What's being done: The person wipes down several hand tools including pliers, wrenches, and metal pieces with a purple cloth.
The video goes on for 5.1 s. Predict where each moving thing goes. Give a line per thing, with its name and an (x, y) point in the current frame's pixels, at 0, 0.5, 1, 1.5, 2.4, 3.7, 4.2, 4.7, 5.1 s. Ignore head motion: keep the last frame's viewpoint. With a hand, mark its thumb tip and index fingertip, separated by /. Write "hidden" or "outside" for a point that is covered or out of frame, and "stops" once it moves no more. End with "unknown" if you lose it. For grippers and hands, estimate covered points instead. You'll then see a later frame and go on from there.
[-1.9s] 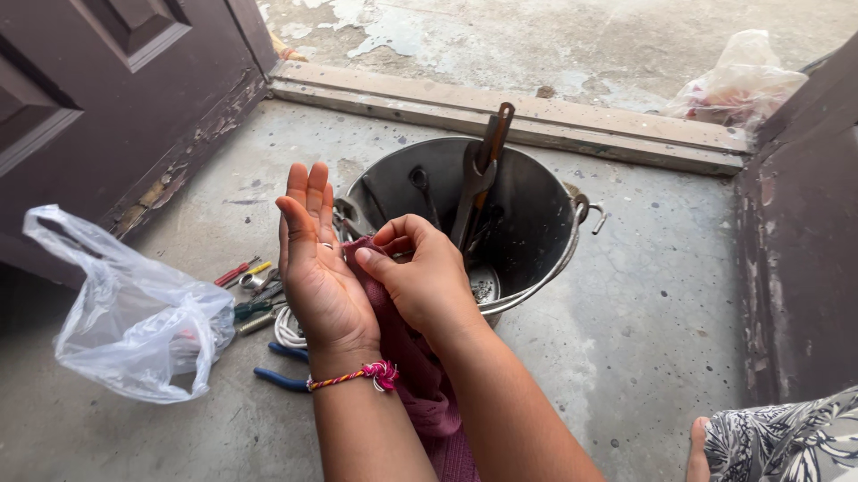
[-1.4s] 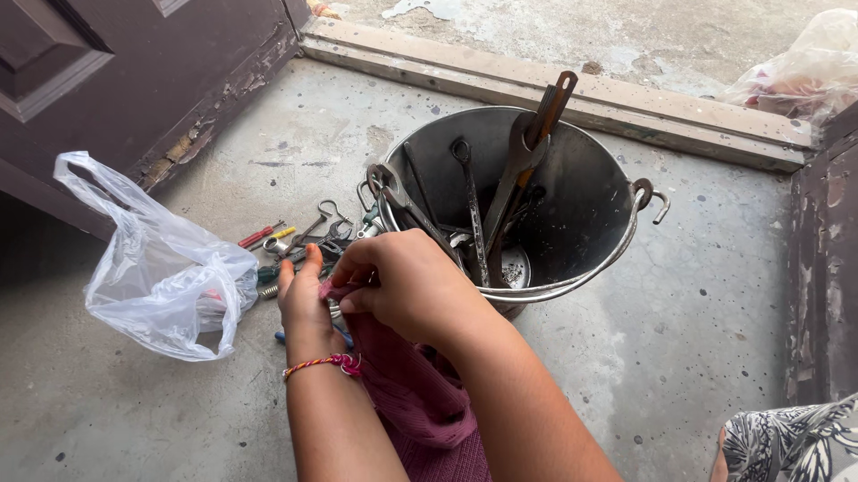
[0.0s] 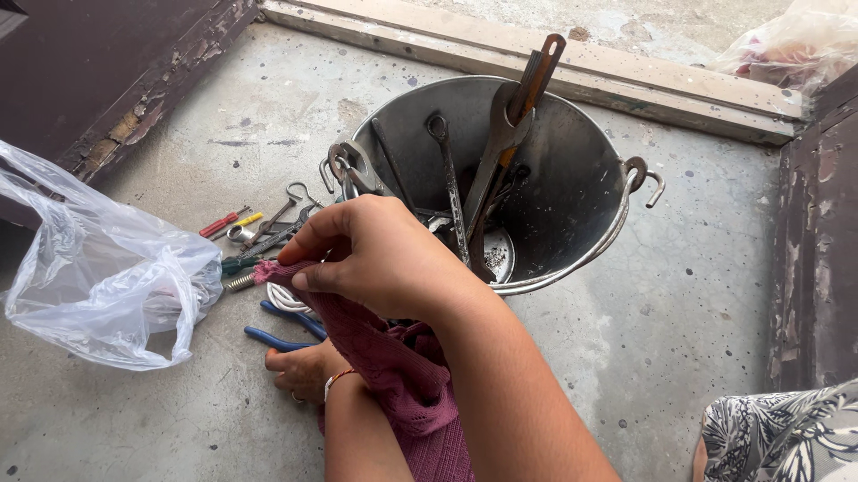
purple knitted cloth: (399, 375) (398, 410) (404, 405) (395, 451) outside outside outside outside (438, 475)
blue-handled pliers: (295, 332) (293, 357) (257, 359) outside hidden hidden outside outside hidden
left hand: (351, 329)/(295, 358) (338, 342)/(301, 361) (305, 318)/(297, 336) (114, 222)/(135, 231) outside/(45, 252) (59, 258)/(165, 197) (92, 220)/(220, 166) (85, 235)/(235, 175) outside/(205, 188)
right hand: (296, 286)/(284, 260) (306, 312)/(288, 283) (344, 267)/(324, 235) (277, 245)/(266, 201) (190, 301)/(274, 338) (247, 257)/(299, 270) (236, 306)/(261, 299) (249, 268)/(272, 283) (320, 217)/(319, 221)

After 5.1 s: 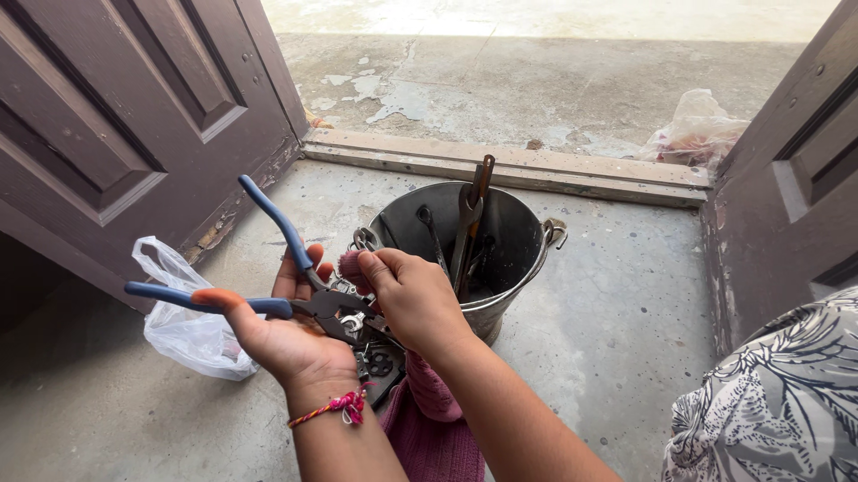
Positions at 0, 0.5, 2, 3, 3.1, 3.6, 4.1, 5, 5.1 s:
purple knitted cloth: (432, 402) (428, 395) (424, 427) (422, 414) (420, 409) (420, 371) (442, 388) (419, 377) (406, 361)
blue-handled pliers: (306, 295) (321, 281) (306, 257) (422, 263) (419, 260) (401, 279) (429, 238) (312, 262) (312, 255)
left hand: (195, 299)/(304, 250) (221, 270)/(309, 243) (310, 245)/(297, 234) (394, 254)/(427, 294) (375, 255)/(416, 301) (366, 234)/(408, 292) (411, 251)/(456, 275) (279, 265)/(319, 244) (277, 259)/(317, 245)
right hand: (363, 255)/(359, 263) (370, 238)/(358, 253) (342, 247)/(329, 239) (465, 230)/(437, 268) (459, 230)/(433, 268) (483, 178)/(458, 207) (464, 169)/(452, 142) (343, 280)/(391, 237) (358, 263)/(373, 249)

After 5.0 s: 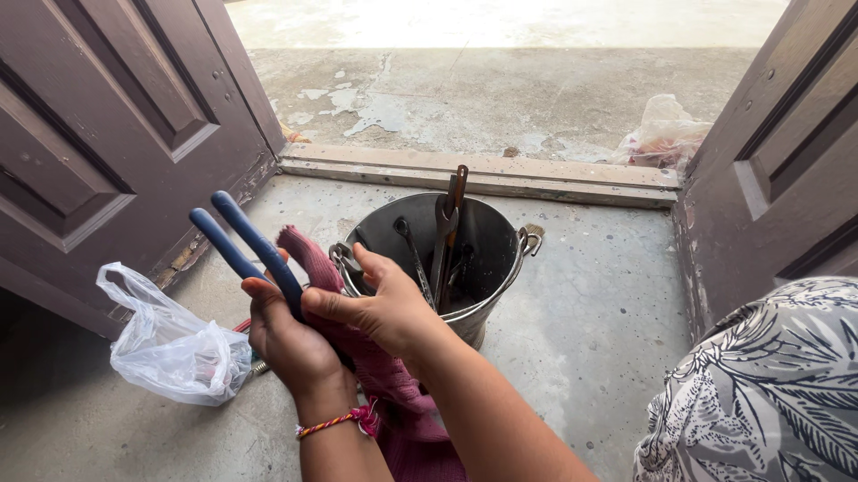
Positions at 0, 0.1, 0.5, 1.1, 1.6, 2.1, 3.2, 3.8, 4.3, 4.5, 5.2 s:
purple knitted cloth: (395, 388) (381, 373) (399, 421) (409, 419) (403, 362) (395, 420) (416, 249) (399, 256) (394, 255) (389, 256) (353, 272)
blue-handled pliers: (279, 278) (278, 272) (313, 225) (333, 245) (274, 299) (280, 271) hidden (375, 229) stops
left hand: (244, 284)/(286, 259) (241, 278)/(284, 260) (292, 246)/(322, 239) (312, 265)/(354, 272) (242, 312)/(305, 315) (264, 283)/(315, 275) (324, 286)/(413, 255) (306, 301)/(386, 246) (304, 298)/(377, 245) (292, 297)/(357, 244) (280, 360)/(306, 326)
right hand: (312, 295)/(362, 249) (327, 277)/(343, 262) (320, 261)/(316, 214) (404, 190)/(393, 258) (429, 165)/(389, 178) (304, 274)/(324, 306) (401, 272)/(419, 269) (389, 265)/(395, 260) (384, 269)/(394, 249) (374, 269)/(393, 246) (348, 289)/(349, 269)

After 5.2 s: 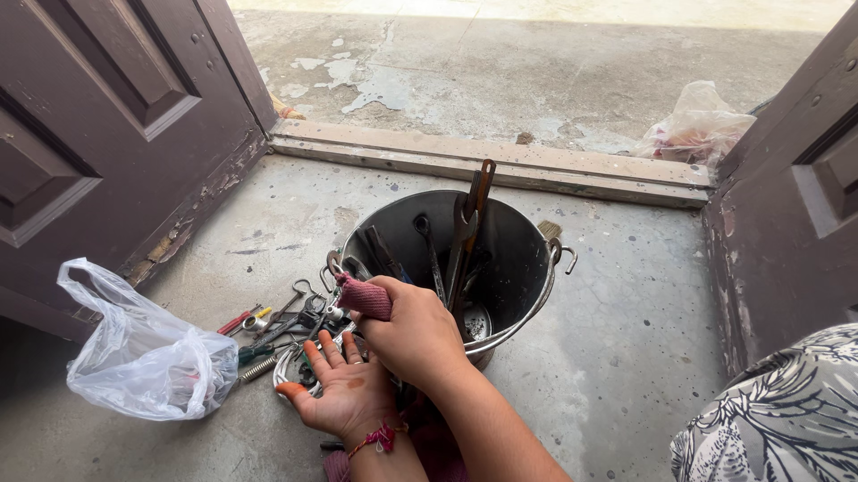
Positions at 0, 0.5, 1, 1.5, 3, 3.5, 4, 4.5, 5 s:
purple knitted cloth: (363, 297) (371, 281) (367, 281) (363, 279) outside outside outside outside outside
rusty metal angle bracket with holes: hidden hidden hidden hidden (295, 399) (280, 347) (231, 380) (225, 366) (305, 363)
left hand: (275, 388)/(305, 342) (339, 353)/(360, 344) (415, 342)/(374, 352) (385, 351)/(364, 355) (249, 345)/(272, 326) (254, 322)/(276, 323) (207, 360)/(225, 343) (170, 380)/(216, 334) (205, 331)/(289, 278)
right hand: (357, 319)/(357, 291) (376, 302)/(377, 288) (377, 305)/(376, 294) (375, 298)/(380, 296) (233, 409)/(220, 373) (282, 479)/(260, 445) (267, 473)/(262, 431) (279, 458)/(276, 421) (314, 320)/(316, 309)

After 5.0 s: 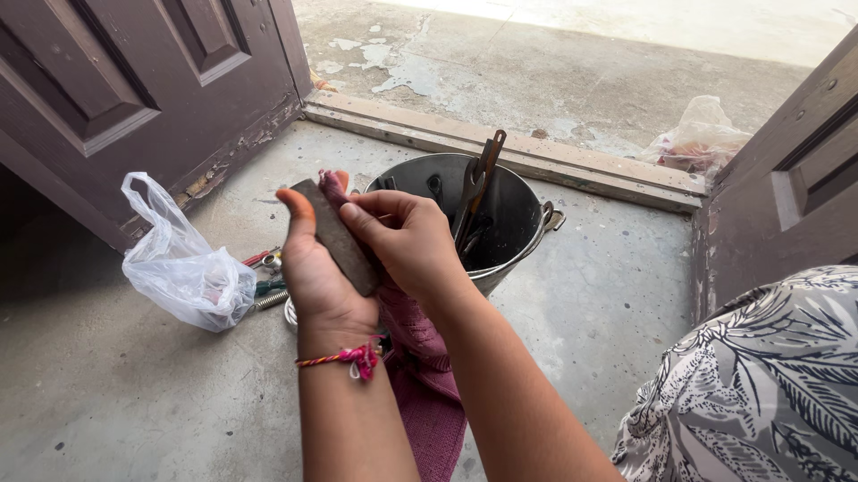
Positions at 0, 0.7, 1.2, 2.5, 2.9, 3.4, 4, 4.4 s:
purple knitted cloth: (422, 368) (421, 383) (420, 374) (412, 373) (422, 368) (427, 362) (416, 386) (429, 387)
rusty metal angle bracket with holes: (338, 241) (362, 266) (329, 275) (338, 268) (299, 286) (285, 269) (289, 250) (360, 237)
left hand: (272, 198)/(332, 177) (318, 208)/(356, 184) (286, 241)/(309, 201) (295, 223)/(320, 187) (269, 277)/(276, 242) (241, 252)/(269, 252) (234, 235)/(253, 192) (336, 205)/(367, 176)
right hand: (351, 203)/(351, 202) (344, 220)/(349, 201) (325, 265)/(325, 248) (351, 217)/(357, 210) (342, 287)/(349, 273) (351, 273)/(360, 261) (340, 279)/(339, 258) (362, 224)/(362, 207)

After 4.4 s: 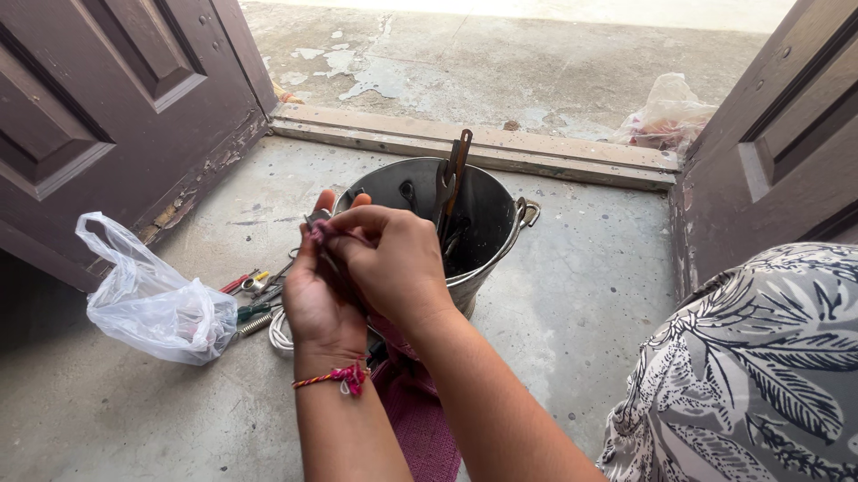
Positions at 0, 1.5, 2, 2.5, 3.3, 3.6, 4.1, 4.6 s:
purple knitted cloth: (409, 402) (400, 387) (418, 387) (435, 388) (430, 394) (430, 395) (415, 409) (395, 414)
rusty metal angle bracket with holes: (328, 254) (309, 256) (289, 271) (374, 234) (380, 243) hidden hidden hidden
left hand: (300, 225)/(331, 192) (281, 234)/(309, 203) (240, 265)/(246, 231) (308, 230)/(369, 211) (309, 233)/(380, 238) (307, 240)/(377, 244) (240, 228)/(317, 215) (249, 264)/(272, 281)
right hand: (327, 242)/(326, 224) (324, 250)/(330, 235) (368, 306)/(370, 299) (416, 273)/(407, 271) (406, 276)/(416, 278) (406, 273)/(414, 278) (370, 274)/(363, 268) (356, 277)/(355, 266)

